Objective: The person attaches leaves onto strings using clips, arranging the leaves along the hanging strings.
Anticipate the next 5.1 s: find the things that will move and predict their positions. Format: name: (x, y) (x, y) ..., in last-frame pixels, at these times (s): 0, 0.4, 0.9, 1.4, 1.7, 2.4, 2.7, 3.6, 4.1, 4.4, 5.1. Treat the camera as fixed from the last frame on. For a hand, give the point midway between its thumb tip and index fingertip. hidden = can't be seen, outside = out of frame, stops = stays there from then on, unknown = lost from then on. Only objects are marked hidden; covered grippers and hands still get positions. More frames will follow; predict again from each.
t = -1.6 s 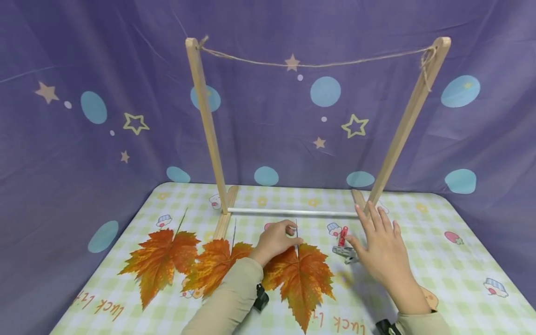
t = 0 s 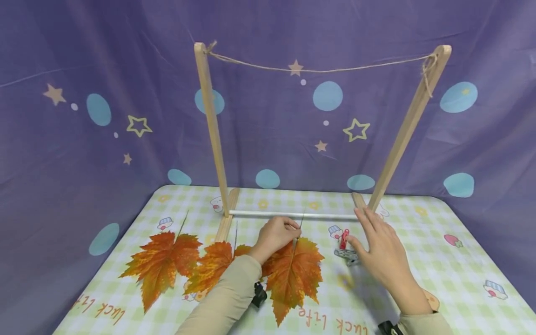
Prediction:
orange maple leaf: (292, 271) (289, 266) (288, 265) (286, 266) (285, 266) (284, 267) (285, 267) (285, 267) (286, 267) (285, 267) (283, 259)
left hand: (295, 231) (291, 224) (289, 223) (287, 224) (286, 224) (287, 225) (287, 226) (288, 226) (288, 226) (287, 226) (281, 219)
right hand: (345, 222) (341, 229) (340, 235) (340, 242) (339, 247) (339, 251) (338, 253) (338, 252) (341, 249) stops

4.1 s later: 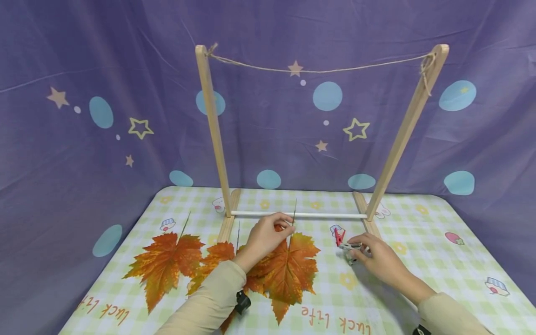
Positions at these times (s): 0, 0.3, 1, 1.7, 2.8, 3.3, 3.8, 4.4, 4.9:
orange maple leaf: (288, 266) (287, 266) (285, 258) (281, 238) (269, 215) (258, 215) (250, 207) (250, 191) (252, 184)
gray clothespin: (350, 247) (349, 250) (346, 247) (344, 245) (343, 242) (341, 242) (338, 242) stops
left hand: (290, 226) (289, 225) (283, 218) (277, 202) (264, 181) (255, 183) (246, 175) (245, 159) (249, 148)
right hand: (342, 247) (344, 249) (342, 248) (341, 245) (338, 242) (336, 242) (333, 242) stops

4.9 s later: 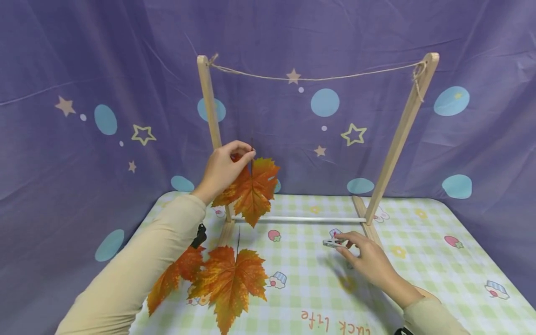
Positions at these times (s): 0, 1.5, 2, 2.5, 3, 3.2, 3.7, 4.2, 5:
gray clothespin: (333, 244) (300, 192) (294, 182) (287, 172) (281, 165) (279, 163) (274, 154) (270, 140) (260, 112)
right hand: (329, 243) (297, 192) (291, 182) (285, 172) (280, 166) (278, 162) (272, 153) (267, 138) (258, 111)

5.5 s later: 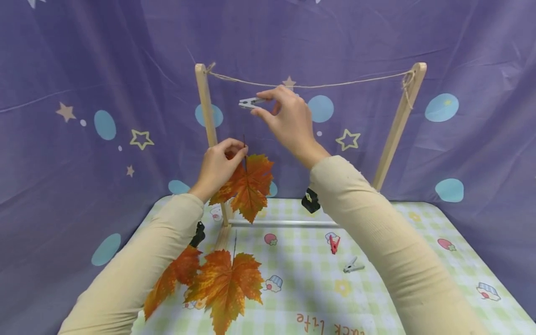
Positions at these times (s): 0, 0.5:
gray clothespin: (250, 103) (247, 85)
right hand: (248, 103) (244, 84)

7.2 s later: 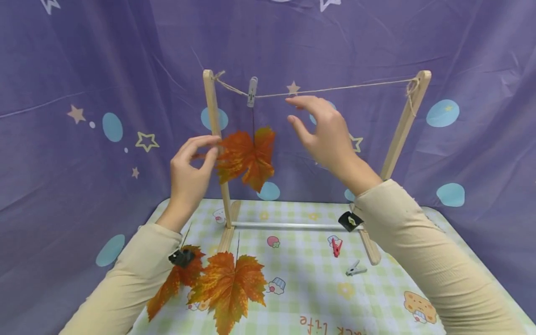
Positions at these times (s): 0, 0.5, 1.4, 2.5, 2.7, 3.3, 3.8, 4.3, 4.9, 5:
left hand: (212, 143) (222, 166) (235, 203) (244, 231) (244, 235) (240, 245) (235, 247) stops
right hand: (282, 108) (293, 140) (322, 189) (338, 228) (338, 233) (342, 247) (347, 255) (350, 260) stops

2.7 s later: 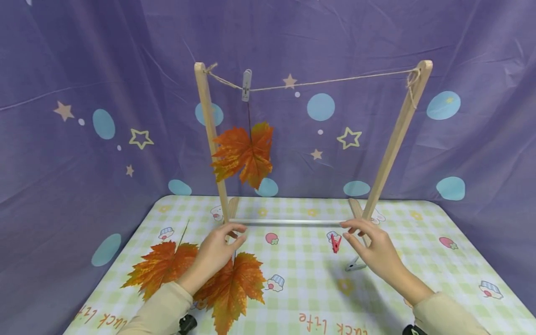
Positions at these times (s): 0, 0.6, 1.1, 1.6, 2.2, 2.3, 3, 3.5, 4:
left hand: (241, 233) (237, 243) (233, 245) (232, 246) (236, 246) (236, 247) (234, 248) (234, 246) (239, 238)
right hand: (337, 230) (341, 244) (346, 252) (349, 257) (349, 260) (349, 261) (348, 265) stops

